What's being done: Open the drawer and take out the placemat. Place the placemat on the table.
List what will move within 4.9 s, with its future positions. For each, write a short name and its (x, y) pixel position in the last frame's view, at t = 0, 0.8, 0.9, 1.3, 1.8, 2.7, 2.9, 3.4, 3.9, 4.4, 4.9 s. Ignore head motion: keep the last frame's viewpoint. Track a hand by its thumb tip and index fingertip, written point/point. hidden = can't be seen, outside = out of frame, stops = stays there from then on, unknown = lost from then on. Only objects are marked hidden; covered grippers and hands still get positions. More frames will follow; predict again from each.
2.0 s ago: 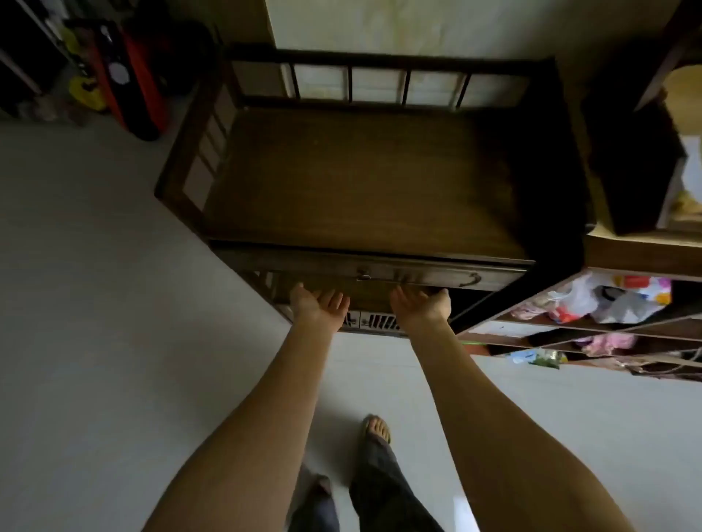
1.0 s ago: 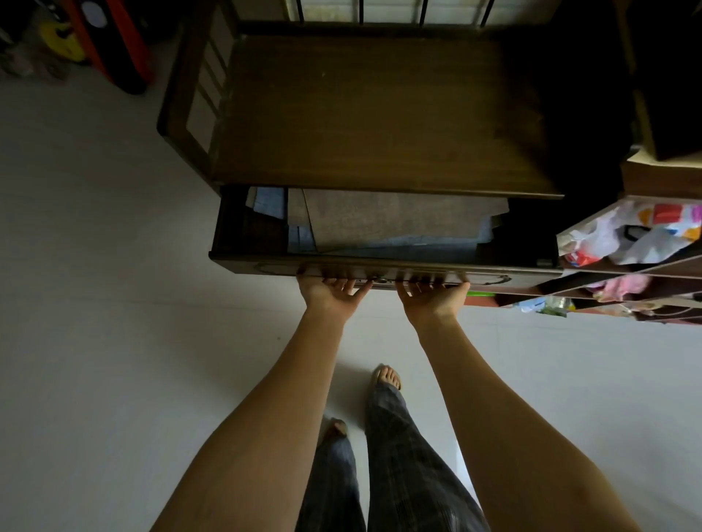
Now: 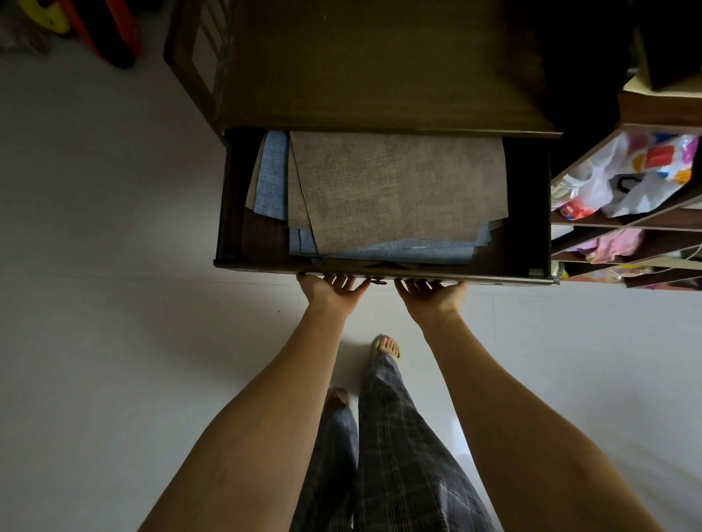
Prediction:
dark wooden drawer: (384, 211) (386, 225) (386, 225) (386, 225) (386, 225) (386, 225) (386, 225) (386, 225) (386, 225) (386, 225) hidden
stack of brown and gray placemats: (382, 197) (382, 197) (385, 206) (374, 222) (380, 228) (386, 202) (372, 180) (434, 63) outside outside outside
left hand: (311, 262)/(340, 257) (314, 210)/(320, 208) (315, 200)/(303, 209) (329, 187)/(298, 223) (337, 181)/(314, 216) (342, 160)/(332, 174) (343, 131)/(326, 147) unknown
right hand: (456, 265)/(424, 260) (492, 206)/(472, 215) (489, 195)/(491, 207) (472, 201)/(485, 226) (465, 199)/(479, 223) (391, 253)/(413, 148) (404, 192)/(411, 155) outside unknown

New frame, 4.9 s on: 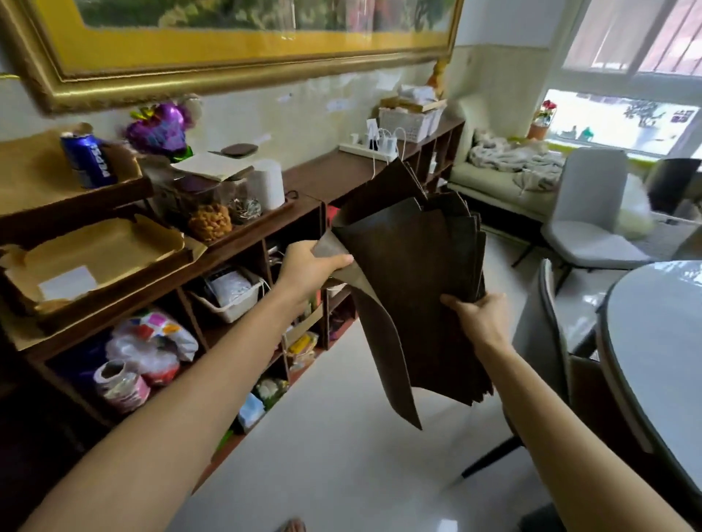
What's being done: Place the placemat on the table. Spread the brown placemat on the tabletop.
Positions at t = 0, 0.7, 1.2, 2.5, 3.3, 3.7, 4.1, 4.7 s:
stack of brown and gray placemats: (411, 285) (639, 276) outside outside outside outside outside outside
left hand: (351, 260)/(343, 258) (588, 206)/(589, 203) outside outside (674, 334)/(683, 334) outside outside outside
right hand: (442, 295)/(452, 305) (653, 278)/(667, 290) outside outside (645, 357)/(698, 363) outside outside outside

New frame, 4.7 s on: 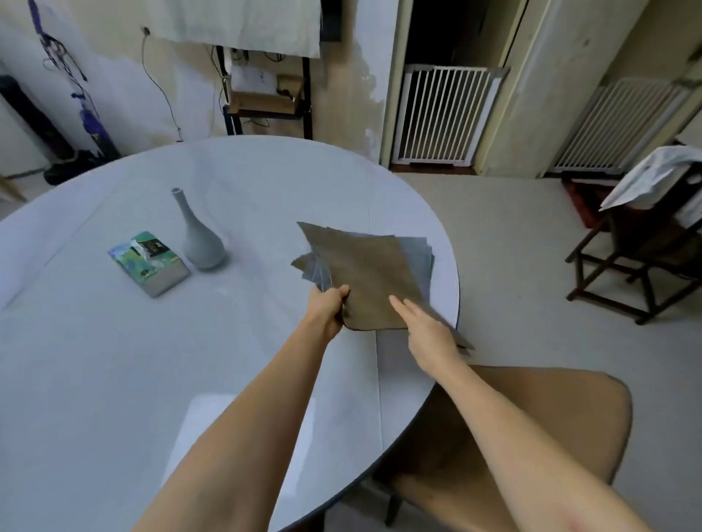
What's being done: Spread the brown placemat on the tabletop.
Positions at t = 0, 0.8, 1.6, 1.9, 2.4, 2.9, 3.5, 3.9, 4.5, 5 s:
stack of brown and gray placemats: (375, 280) (367, 310) stops
brown placemat: (371, 280) (360, 315) (150, 431) outside (75, 460) (122, 437) (134, 439) (113, 454) (121, 448) (118, 447)
left hand: (348, 294)/(343, 281) (305, 386)/(292, 385) (149, 418)/(179, 441) outside/(43, 479) (31, 526)/(32, 512) (52, 520)/(66, 527) (80, 520)/outside outside outside outside
right hand: (421, 329)/(394, 295) (360, 384)/(362, 378) (109, 341)/(109, 352) outside (165, 475)/(229, 446) (220, 450)/(253, 416) (241, 491)/(248, 459) (181, 504)/(200, 463) outside/(103, 480) outside/(104, 476)

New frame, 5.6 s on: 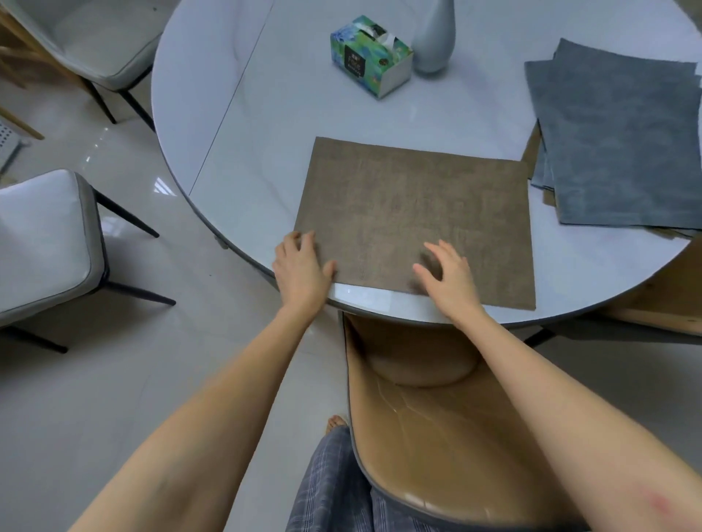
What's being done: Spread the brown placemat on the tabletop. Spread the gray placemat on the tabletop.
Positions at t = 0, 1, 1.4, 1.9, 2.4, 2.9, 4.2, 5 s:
left hand: (331, 258)/(308, 231) (460, 300)/(416, 244) (461, 294)/(418, 245) (420, 255)/(409, 250) (443, 254)/(435, 186) (399, 170)/(399, 162) (340, 243)/(333, 212) (377, 222)/(361, 216)
right hand: (415, 264)/(425, 241) (531, 288)/(536, 294) (534, 285)/(542, 287) (504, 266)/(521, 239) (461, 202)/(469, 174) (423, 206)/(436, 183) (437, 242)/(451, 219) (560, 275)/(572, 256)

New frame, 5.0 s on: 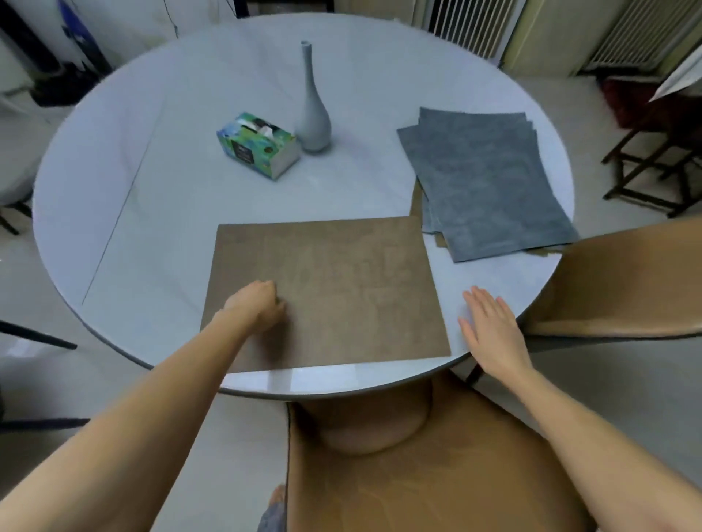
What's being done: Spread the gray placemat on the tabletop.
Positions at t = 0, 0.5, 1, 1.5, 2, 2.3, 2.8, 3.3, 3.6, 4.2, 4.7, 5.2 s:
gray placemat: (485, 189) (485, 189) (487, 184) (487, 180) (486, 198) (475, 223) (372, 266) (124, 312) (57, 306) (116, 225) (156, 237) (168, 220)
left hand: (283, 299)/(269, 296) (443, 305)/(421, 256) (440, 318)/(418, 261) (437, 316)/(416, 262) (453, 249)/(432, 251) (451, 230)/(447, 236) (330, 208)/(347, 209) outside outside outside (72, 129)/(82, 137) (106, 123)/(111, 97)
right hand: (459, 313)/(468, 291) (505, 248)/(497, 221) (510, 240)/(495, 232) (517, 219)/(510, 224) (489, 251)/(496, 251) (467, 266)/(469, 271) (394, 190)/(389, 160) (19, 217)/(58, 210) outside (59, 125)/(94, 131) (148, 157)/(169, 166) (160, 169)/(184, 151)

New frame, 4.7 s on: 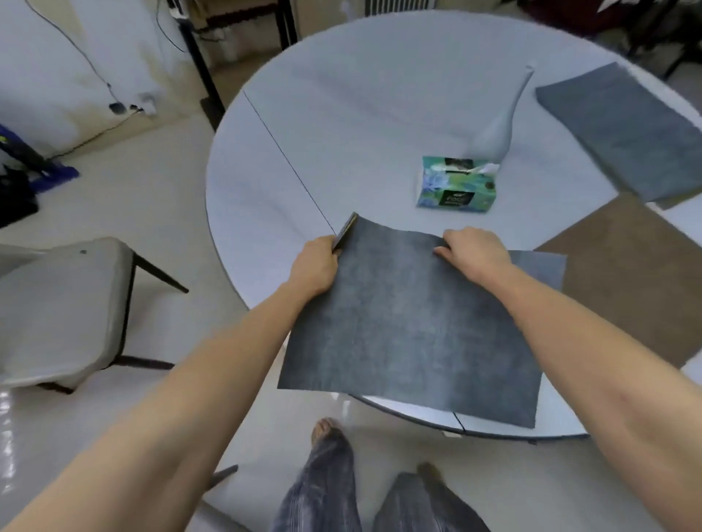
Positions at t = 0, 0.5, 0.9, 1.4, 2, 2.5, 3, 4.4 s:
gray placemat: (417, 320) (392, 293) (392, 294) (386, 296) (372, 295) (377, 297) (376, 298) (375, 291)
left hand: (335, 251)/(338, 255) (334, 229)/(318, 199) (367, 386)/(388, 323) (380, 376)/(395, 310) (376, 378)/(383, 308) (376, 381)/(384, 311) (376, 384)/(384, 311) (320, 333)/(290, 283)
right hand: (436, 245)/(453, 245) (426, 252)/(437, 223) (432, 356)/(458, 330) (486, 358)/(490, 360) (481, 358)/(478, 361) (481, 368)/(480, 371) (481, 370)/(480, 375) (350, 357)/(373, 307)

